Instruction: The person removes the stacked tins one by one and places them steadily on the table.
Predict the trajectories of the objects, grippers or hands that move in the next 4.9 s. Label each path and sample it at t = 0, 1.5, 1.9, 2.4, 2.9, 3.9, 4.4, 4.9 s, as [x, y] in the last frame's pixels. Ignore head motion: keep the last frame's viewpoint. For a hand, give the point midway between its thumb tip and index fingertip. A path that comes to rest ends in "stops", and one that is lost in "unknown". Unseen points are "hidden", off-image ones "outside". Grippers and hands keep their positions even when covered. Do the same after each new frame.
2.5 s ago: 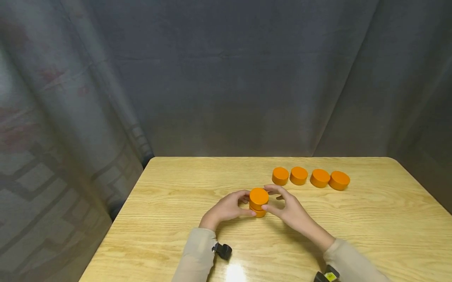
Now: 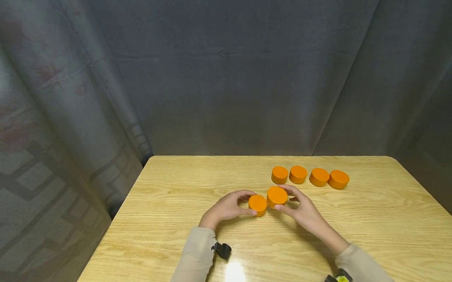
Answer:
round orange tin: [277, 197] [308, 198] [316, 197] [326, 195] [337, 193] [359, 189] [362, 187] [360, 185]
right hand: [280, 196] [313, 197] [321, 196] [331, 194] [344, 193] [367, 189] [372, 185] [370, 182]

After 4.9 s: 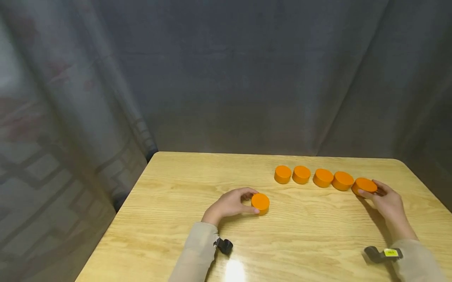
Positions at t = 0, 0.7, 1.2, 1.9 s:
round orange tin: [260, 204] [260, 198] [264, 181] [265, 173]
left hand: [262, 205] [263, 199] [266, 181] [267, 173]

